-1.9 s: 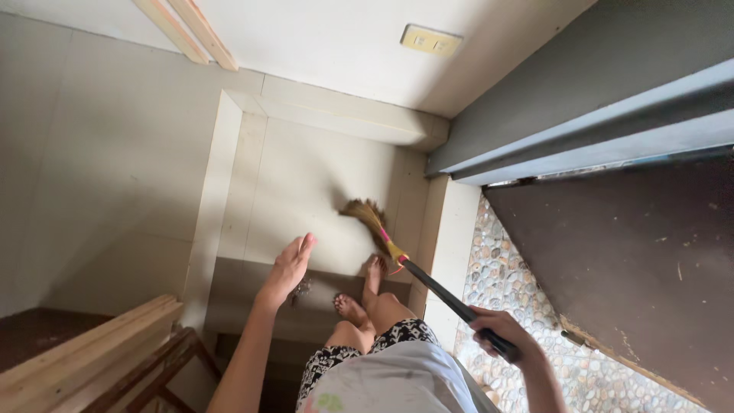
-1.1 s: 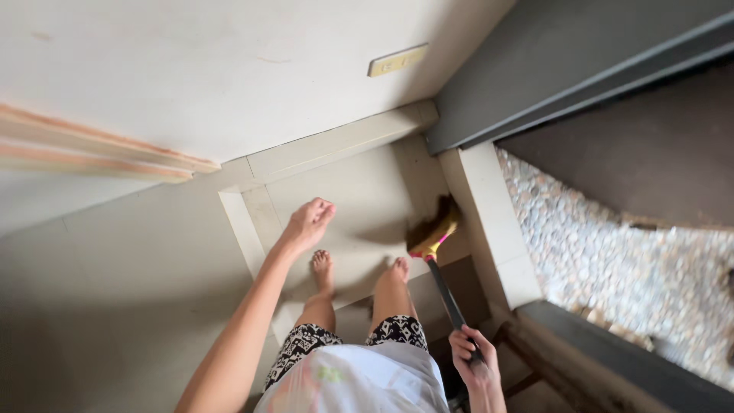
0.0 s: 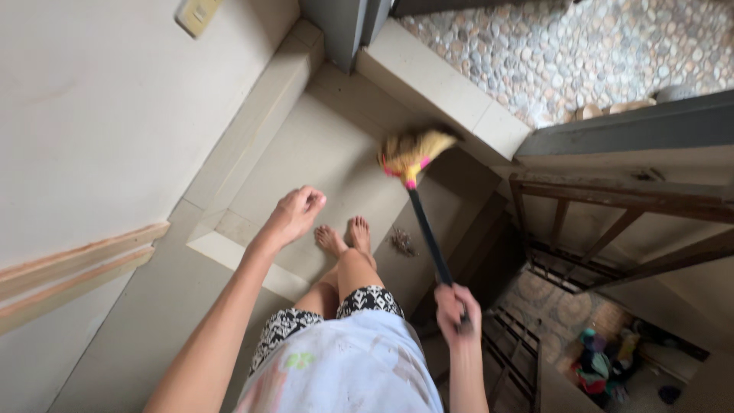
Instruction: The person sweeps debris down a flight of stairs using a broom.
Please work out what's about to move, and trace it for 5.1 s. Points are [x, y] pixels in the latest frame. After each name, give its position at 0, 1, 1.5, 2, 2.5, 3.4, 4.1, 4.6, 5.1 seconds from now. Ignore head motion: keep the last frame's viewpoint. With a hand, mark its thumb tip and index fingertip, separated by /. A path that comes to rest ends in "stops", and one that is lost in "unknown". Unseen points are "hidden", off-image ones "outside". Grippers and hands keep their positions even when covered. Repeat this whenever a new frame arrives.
straw broom with black handle: [414, 195] [300, 124] [342, 137] [383, 182] [364, 51] [320, 144] [259, 198] [368, 259] [396, 239]
left hand: [323, 201]/[318, 200] [350, 171]/[338, 161] [404, 158]/[396, 162] [403, 161]/[394, 165] [481, 50]/[455, 51] [407, 115]/[382, 126] [384, 190]/[375, 195] [460, 243]/[451, 243] [469, 261]/[456, 257]
right hand: [458, 288]/[451, 290] [371, 154]/[369, 151] [452, 96]/[422, 91] [472, 114]/[443, 118] [499, 30]/[458, 17] [423, 64]/[384, 58] [310, 143]/[301, 144] [422, 223]/[409, 223] [414, 120]/[388, 138]

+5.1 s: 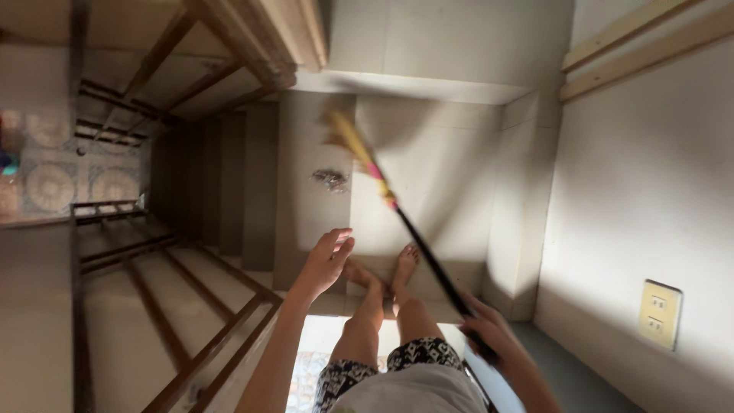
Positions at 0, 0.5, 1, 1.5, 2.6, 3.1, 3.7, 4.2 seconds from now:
straw broom with black handle: [397, 209] [402, 267] [271, 235] [255, 259] [270, 244] [432, 261] [346, 260] [316, 263]
left hand: [351, 239]/[351, 230] [275, 249]/[278, 241] [235, 268]/[238, 262] [186, 286]/[193, 279] [178, 298]/[171, 290] [178, 294]/[171, 285] [180, 292]/[171, 284] [180, 293]/[169, 290]
right hand: [464, 326]/[463, 295] [405, 311]/[414, 316] [281, 290]/[289, 283] [266, 324]/[277, 303] [314, 314]/[317, 286] [475, 309]/[480, 309] [355, 282]/[360, 285] [336, 263]/[330, 256]

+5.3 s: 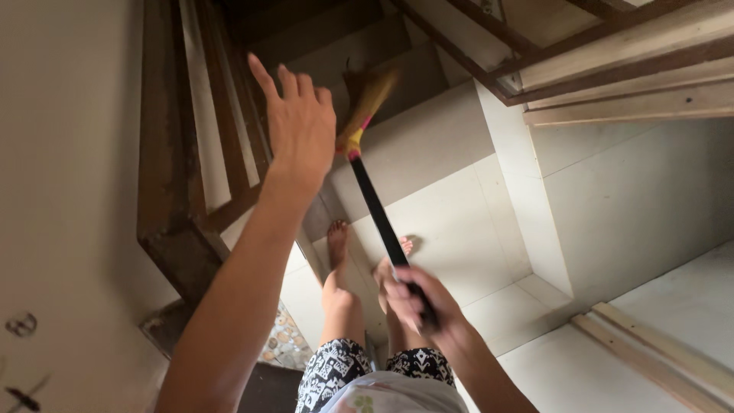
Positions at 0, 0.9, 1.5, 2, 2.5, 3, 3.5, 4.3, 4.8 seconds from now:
straw broom with black handle: [357, 164] [392, 241] [386, 191] [389, 287] [403, 170] [505, 189] [415, 168] [407, 202] [615, 308]
left hand: [308, 127]/[305, 93] [274, 117]/[272, 82] [270, 106]/[271, 90] [270, 103]/[270, 84] [274, 98]/[273, 80] [327, 108]/[314, 86] [360, 103]/[360, 83] [373, 112]/[374, 93] [380, 115]/[380, 93]
right hand: [401, 274]/[409, 292] [465, 256]/[457, 255] [467, 217]/[458, 200] [498, 325]/[474, 296] [482, 217]/[473, 195] [540, 309]/[548, 289] [421, 289]/[430, 265] [396, 343]/[407, 318] [577, 349]/[573, 345]

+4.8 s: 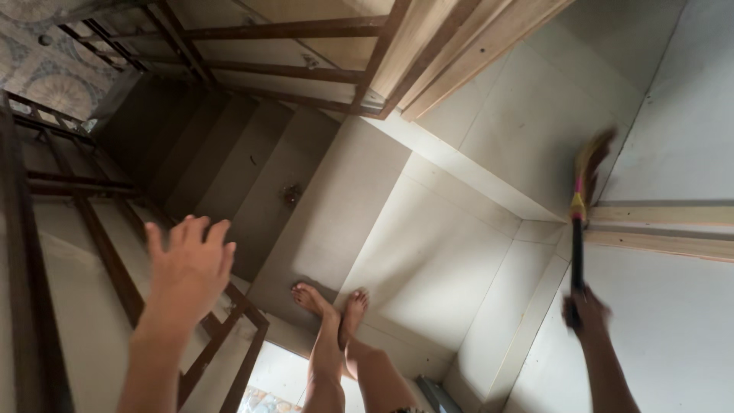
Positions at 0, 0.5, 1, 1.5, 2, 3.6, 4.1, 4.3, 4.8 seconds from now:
straw broom with black handle: [577, 225] [453, 131] [490, 246] [430, 249] [365, 243] [368, 318] [419, 315] [462, 362] [345, 290]
left hand: [230, 247]/[222, 226] [226, 253]/[217, 230] [228, 251]/[221, 230] [195, 253]/[186, 239] [151, 277]/[140, 263] outside unknown
right hand: [573, 284]/[570, 281] [451, 240]/[462, 214] [545, 405]/[555, 369] [421, 314]/[426, 312] [447, 353]/[444, 325] [407, 271]/[397, 264] [499, 241]/[467, 242] [474, 305]/[470, 305] [372, 233]/[352, 223]

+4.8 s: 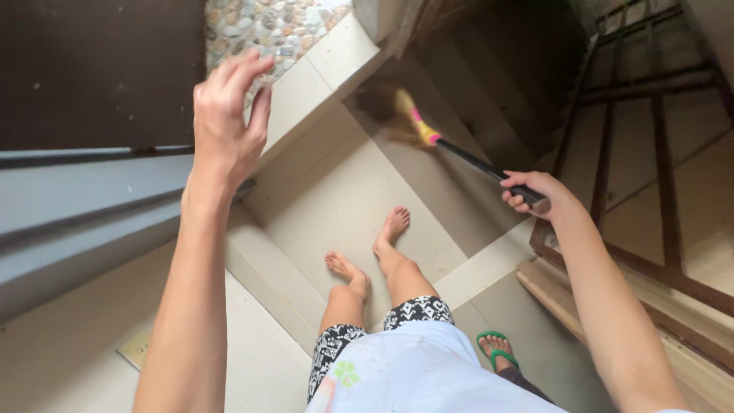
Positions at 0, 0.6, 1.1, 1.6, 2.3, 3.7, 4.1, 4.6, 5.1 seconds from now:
straw broom with black handle: [442, 142] [285, 282] [266, 301] [265, 283] [304, 291] [448, 132] [532, 67] [528, 80] [488, 106]
left hand: [263, 92]/[266, 66] [118, 377]/[116, 359] outside/[81, 400] [102, 410]/[101, 391] [187, 346]/[186, 329] outside outside outside outside
right hand: [501, 188]/[500, 174] [326, 296]/[329, 296] [284, 334]/[291, 308] [309, 280]/[312, 282] [359, 312]/[356, 294] [514, 175]/[500, 169] [601, 109]/[587, 101] [599, 111]/[581, 109] [603, 96]/[570, 100]

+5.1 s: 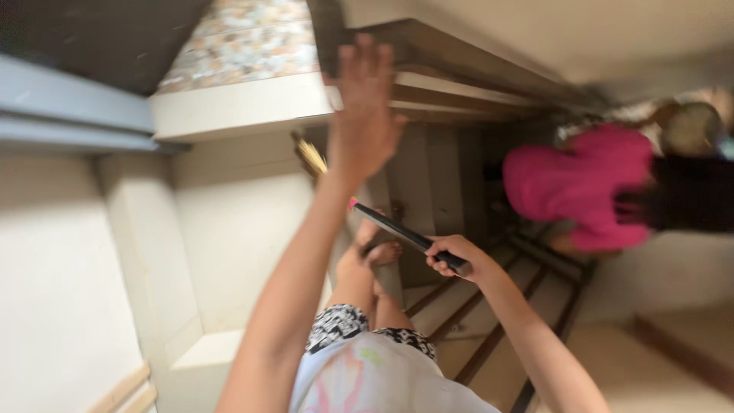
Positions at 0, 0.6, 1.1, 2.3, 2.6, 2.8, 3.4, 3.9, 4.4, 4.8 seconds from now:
straw broom with black handle: [358, 206] [404, 200] [388, 220] [450, 176] [434, 188] [439, 214] [435, 195] [428, 184] [464, 260] [454, 180]
left hand: [405, 111]/[380, 47] [394, 120]/[377, 55] [392, 116]/[379, 53] [384, 112]/[377, 62] [378, 118]/[374, 57] [373, 118]/[376, 59] [369, 180]/[393, 153] [399, 214]/[424, 200] [416, 191]/[442, 179] [440, 189]/[463, 185]
right hand: [431, 251]/[419, 238] [483, 234]/[481, 232] [466, 285]/[458, 268] [484, 251]/[485, 226] [448, 240]/[448, 225] [459, 272]/[458, 251] [437, 256]/[442, 235] [416, 247]/[425, 228] [440, 304]/[446, 295] [431, 242]/[439, 227]

